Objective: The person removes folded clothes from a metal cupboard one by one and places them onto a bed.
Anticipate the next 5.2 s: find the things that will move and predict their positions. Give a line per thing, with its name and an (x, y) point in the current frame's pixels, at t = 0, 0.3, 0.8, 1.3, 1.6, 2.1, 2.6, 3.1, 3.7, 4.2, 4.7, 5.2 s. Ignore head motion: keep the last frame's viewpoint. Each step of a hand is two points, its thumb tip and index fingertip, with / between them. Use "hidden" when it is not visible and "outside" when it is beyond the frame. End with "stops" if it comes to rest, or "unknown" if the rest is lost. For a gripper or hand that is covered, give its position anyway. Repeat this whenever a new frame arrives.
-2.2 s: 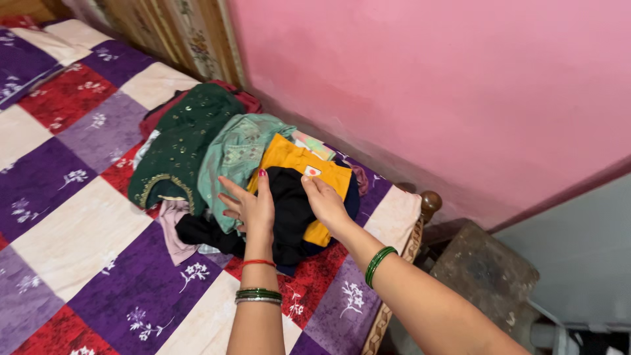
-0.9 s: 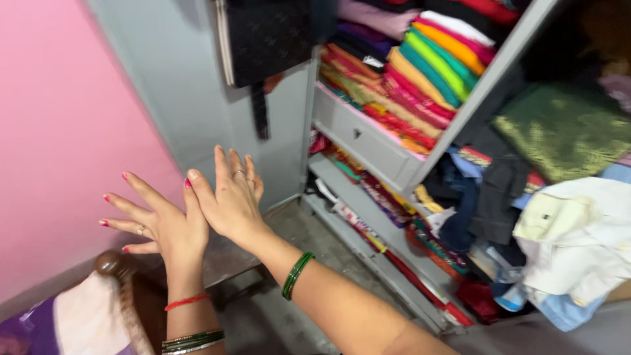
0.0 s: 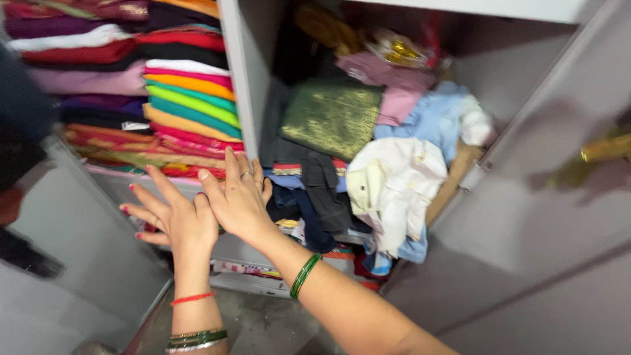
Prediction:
white collared shirt: (396, 189) (396, 189) (396, 189) (395, 184) (395, 194) (365, 183) (262, 197) outside hidden hidden hidden hidden
left hand: (200, 194)/(147, 169) (260, 166)/(250, 146) (334, 143)/(333, 129) (382, 166)/(370, 157) (394, 157)/(377, 151) (363, 151)/(342, 143) (233, 163)/(221, 147) outside unknown
right hand: (202, 179)/(230, 149) (264, 153)/(287, 135) (338, 131)/(360, 119) (409, 162)/(433, 131) (415, 165)/(419, 160) (370, 152)/(382, 145) (242, 175)/(239, 160) outside unknown

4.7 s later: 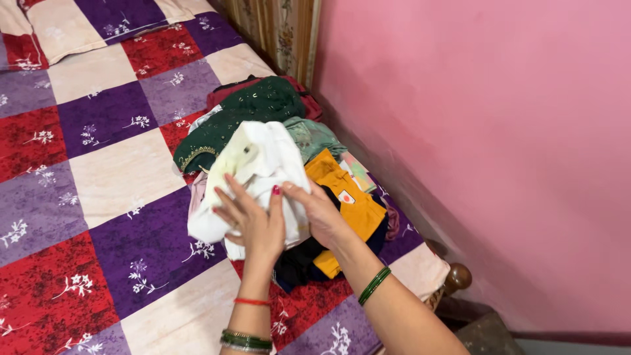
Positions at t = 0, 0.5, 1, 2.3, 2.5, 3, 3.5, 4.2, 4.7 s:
white collared shirt: (252, 177) (266, 165) stops
left hand: (280, 190)/(225, 176) (315, 180)/(282, 162) (360, 159)/(330, 124) outside outside unknown
right hand: (289, 186)/(282, 176) (331, 178)/(343, 166) (366, 158)/(386, 136) outside unknown

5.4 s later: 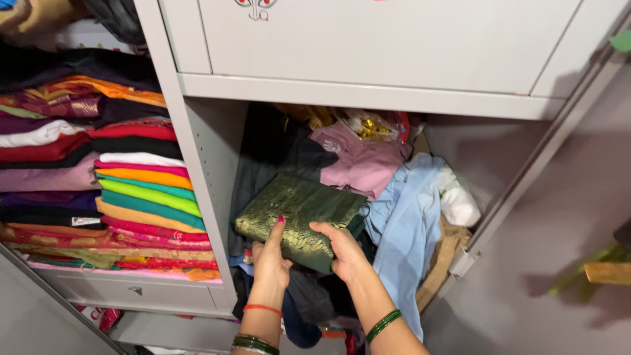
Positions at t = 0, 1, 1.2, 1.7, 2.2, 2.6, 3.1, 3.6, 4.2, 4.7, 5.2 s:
folded green and gold saree: (301, 217) outside outside outside hidden hidden hidden hidden hidden hidden hidden
left hand: (281, 223)/(271, 230) outside outside unknown
right hand: (315, 224)/(309, 223) (209, 342)/(192, 341) outside unknown

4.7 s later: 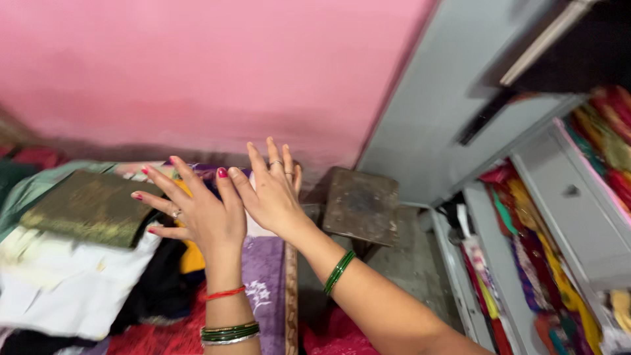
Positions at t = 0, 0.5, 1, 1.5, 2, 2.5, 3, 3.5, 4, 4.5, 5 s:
folded pink collared shirt: outside outside outside outside outside outside outside outside outside outside (510, 215)
left hand: (224, 172)/(172, 157) (453, 193)/(411, 155) outside outside outside outside outside outside outside outside (511, 214)/(485, 182)
right hand: (232, 173)/(252, 142) (458, 195)/(478, 168) outside outside outside outside outside outside outside outside (598, 217)/(553, 192)

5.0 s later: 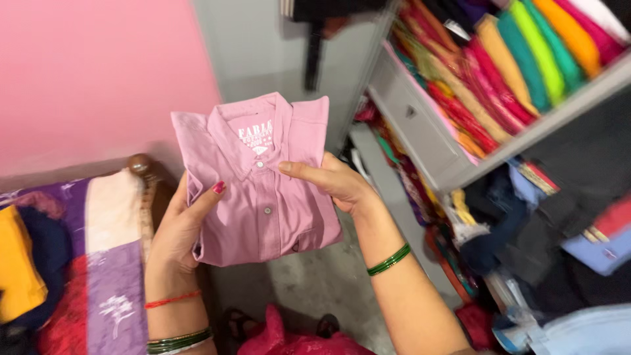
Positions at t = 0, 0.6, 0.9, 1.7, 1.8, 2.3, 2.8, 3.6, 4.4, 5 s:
folded pink collared shirt: (258, 182) (31, 251) (15, 272) (44, 250) stops
left hand: (221, 186)/(215, 159) outside outside outside outside outside (38, 184)/(17, 173) (291, 177)/(258, 154) (482, 201)/(478, 166) (615, 292)/(612, 251)
right hand: (285, 169)/(277, 152) outside outside (26, 244)/(37, 247) (27, 248)/(42, 249) outside/(18, 181) (50, 181)/(88, 153) (297, 179)/(321, 158) (489, 207)/(537, 200) (628, 300)/outside

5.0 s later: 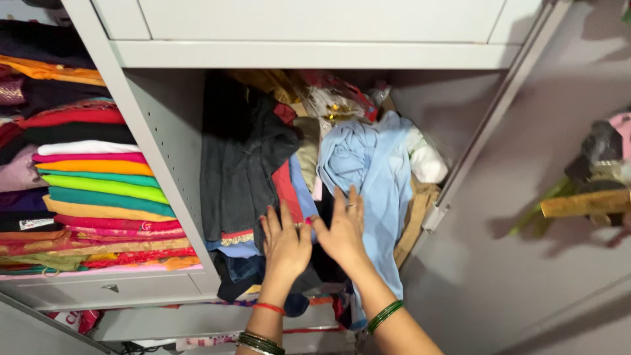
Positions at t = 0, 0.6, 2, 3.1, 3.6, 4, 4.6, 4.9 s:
light blue garment: (375, 177) (360, 172) (298, 209) outside outside hidden hidden hidden
left hand: (306, 224)/(280, 201) (317, 203)/(304, 194) (284, 203)/(288, 205) outside unknown
right hand: (315, 218)/(340, 187) (358, 181)/(395, 156) (335, 194)/(351, 182) outside unknown

